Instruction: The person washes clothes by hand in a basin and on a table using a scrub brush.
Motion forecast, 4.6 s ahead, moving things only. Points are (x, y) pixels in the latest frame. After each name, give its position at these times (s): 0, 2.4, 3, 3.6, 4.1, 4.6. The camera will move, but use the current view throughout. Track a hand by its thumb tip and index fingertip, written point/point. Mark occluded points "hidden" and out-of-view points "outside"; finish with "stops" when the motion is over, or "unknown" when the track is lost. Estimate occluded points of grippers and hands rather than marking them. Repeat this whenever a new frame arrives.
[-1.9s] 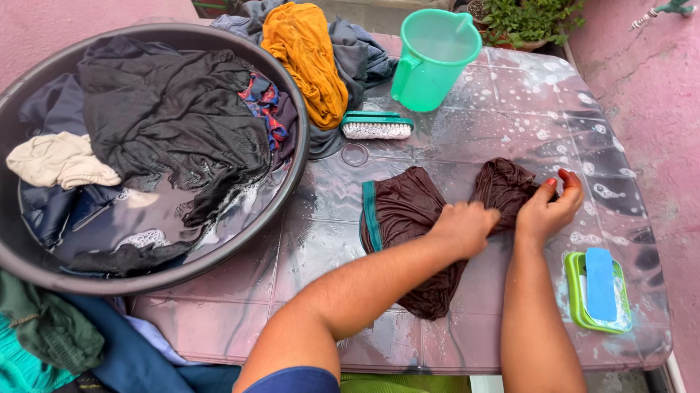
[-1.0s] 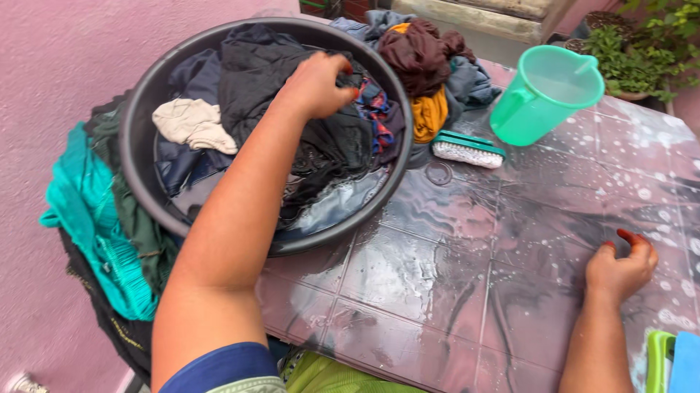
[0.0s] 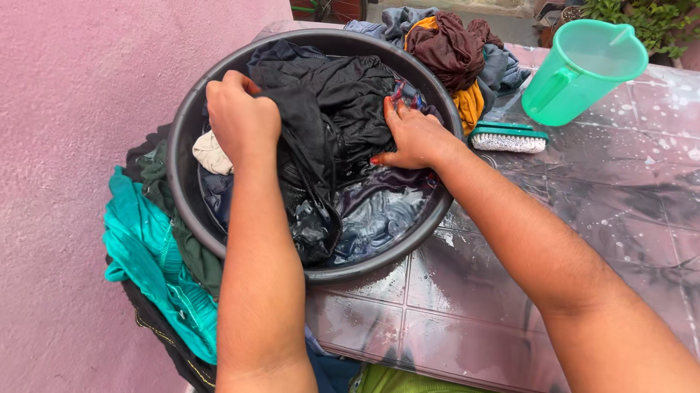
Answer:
red and blue plaid shirt: (405, 100) hidden (400, 137) (386, 133) (428, 104) (408, 112)
black garment: (323, 126) (298, 125) stops
left hand: (251, 102)/(252, 92) (390, 93)/(371, 26) (370, 93)/(374, 83) (392, 115)/(377, 94) (419, 96)/(387, 62) (406, 114)/(389, 106)

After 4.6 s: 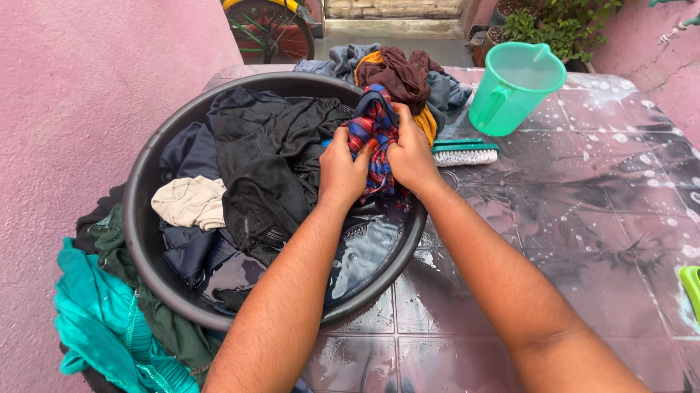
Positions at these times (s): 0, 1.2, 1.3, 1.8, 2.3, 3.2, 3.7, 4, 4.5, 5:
red and blue plaid shirt: (375, 140) (563, 207) (578, 216) (598, 199) (561, 180) (517, 278) outside (625, 179) (560, 210) (556, 209)
left hand: (373, 142)/(355, 136) (569, 215)/(575, 141) (600, 213)/(602, 140) (637, 134)/(658, 118) unknown
right hand: (396, 143)/(390, 106) (627, 156)/(620, 130) (630, 168)/(616, 147) (699, 178)/outside (666, 172)/(691, 155) (571, 307)/(552, 256) outside (618, 267)/(619, 248) (576, 285)/(571, 268) outside

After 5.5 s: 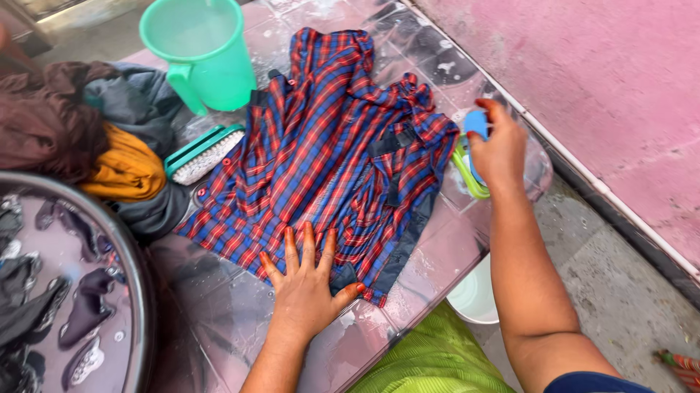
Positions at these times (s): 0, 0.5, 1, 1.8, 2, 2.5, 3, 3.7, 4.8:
red and blue plaid shirt: (326, 169) (340, 174) (330, 182) stops
green plastic mug: (200, 55) (200, 55) (221, 46) (305, 91) (310, 71) (210, 44) (194, 49) stops
blue soap bar: (476, 133) hidden hidden hidden hidden hidden (348, 186) (355, 197) (323, 153)
left hand: (361, 287)/(330, 228) (335, 238)/(305, 203) (246, 82)/(215, 70) (288, 149)/(282, 147) (290, 133)/(281, 127) (232, 65)/(205, 51) (334, 259)/(282, 215) (331, 281)/(264, 241) (327, 294)/(263, 249)
right hand: (460, 135)/(472, 101) (308, 177)/(320, 140) (312, 174)/(323, 142) (310, 172)/(322, 137) (309, 171)/(318, 132) (321, 160)/(332, 130) (337, 144)/(350, 119) (338, 157)/(353, 131) (329, 169)/(331, 147)

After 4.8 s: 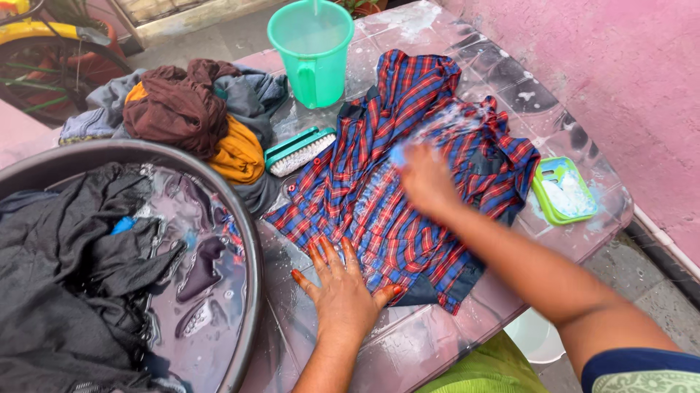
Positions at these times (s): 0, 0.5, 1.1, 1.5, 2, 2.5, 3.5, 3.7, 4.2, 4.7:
blue soap bar: (402, 156) (450, 120) (384, 188) (386, 180) (388, 171) (391, 138) (517, 160) (559, 164) (561, 172) (561, 172)
teal scrub brush: (300, 152) (300, 152) (300, 152) (300, 152) (300, 152) (300, 152) (300, 152) (300, 152) (300, 152) (284, 159)
left hand: (397, 290)/(339, 238) (386, 262)/(338, 231) (378, 256)/(328, 221) (387, 267)/(331, 225) (386, 269)/(332, 224) (384, 267)/(332, 225) (375, 260)/(321, 223) (377, 259)/(323, 224) (403, 266)/(352, 221) (404, 263)/(353, 219)
right hand: (403, 173)/(407, 153) (439, 138)/(445, 108) (393, 120)/(406, 101) (387, 131)/(403, 93) (380, 148)/(371, 127) (363, 162)/(373, 132) (546, 139)/(546, 134) (584, 151)/(588, 145) (353, 149)/(364, 112) (297, 170)/(302, 148)

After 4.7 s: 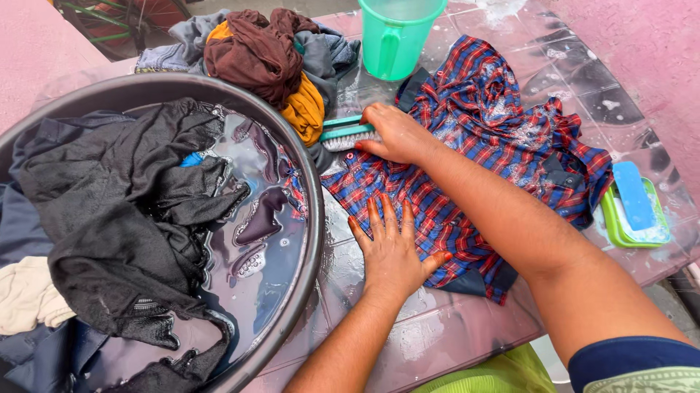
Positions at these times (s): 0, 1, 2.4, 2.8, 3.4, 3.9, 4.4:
red and blue plaid shirt: (470, 169) (470, 169) (470, 169) (470, 169) (470, 169) (483, 154) (491, 149)
teal scrub brush: (352, 132) (437, 199) (503, 78) (484, 75) (518, 66) (522, 133) (538, 125)
left hand: (447, 257)/(403, 205) (438, 266)/(383, 208) (442, 267)/(387, 212) (446, 268)/(387, 211) (444, 266)/(389, 207) (444, 258)/(415, 212) (457, 193)/(463, 181)
right hand: (357, 146)/(365, 125) (461, 214)/(458, 202) (492, 113)/(505, 87) (485, 114)/(477, 88) (516, 94)/(514, 65) (523, 164)/(518, 137) (532, 148)/(544, 123)

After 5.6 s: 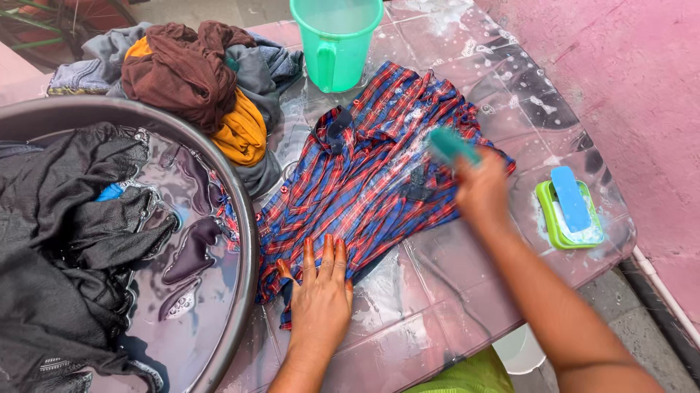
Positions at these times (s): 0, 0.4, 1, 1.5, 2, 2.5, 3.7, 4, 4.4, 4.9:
red and blue plaid shirt: (372, 175) (372, 175) (372, 175) (372, 175) (372, 175) (355, 189) (408, 162) (399, 173) stops
teal scrub brush: (453, 148) (346, 236) (355, 169) (496, 148) (530, 217) (530, 217) (518, 208) (521, 211) (349, 243) (363, 212)
left hand: (348, 285)/(339, 240) (346, 281)/(329, 236) (345, 282)/(332, 241) (345, 276)/(330, 240) (336, 283)/(312, 240) (311, 258)/(291, 234) (373, 218)/(369, 202) (388, 238)/(375, 196) (370, 289)/(329, 233) (376, 285)/(322, 231)
right hand: (457, 176)/(456, 159) (376, 258)/(356, 243) (384, 186)/(371, 176) (491, 172)/(503, 151) (432, 197)/(466, 157) (360, 116)/(370, 94) (511, 203)/(524, 177) (508, 205)/(522, 179) (381, 256)/(361, 227) (408, 228)/(382, 207)

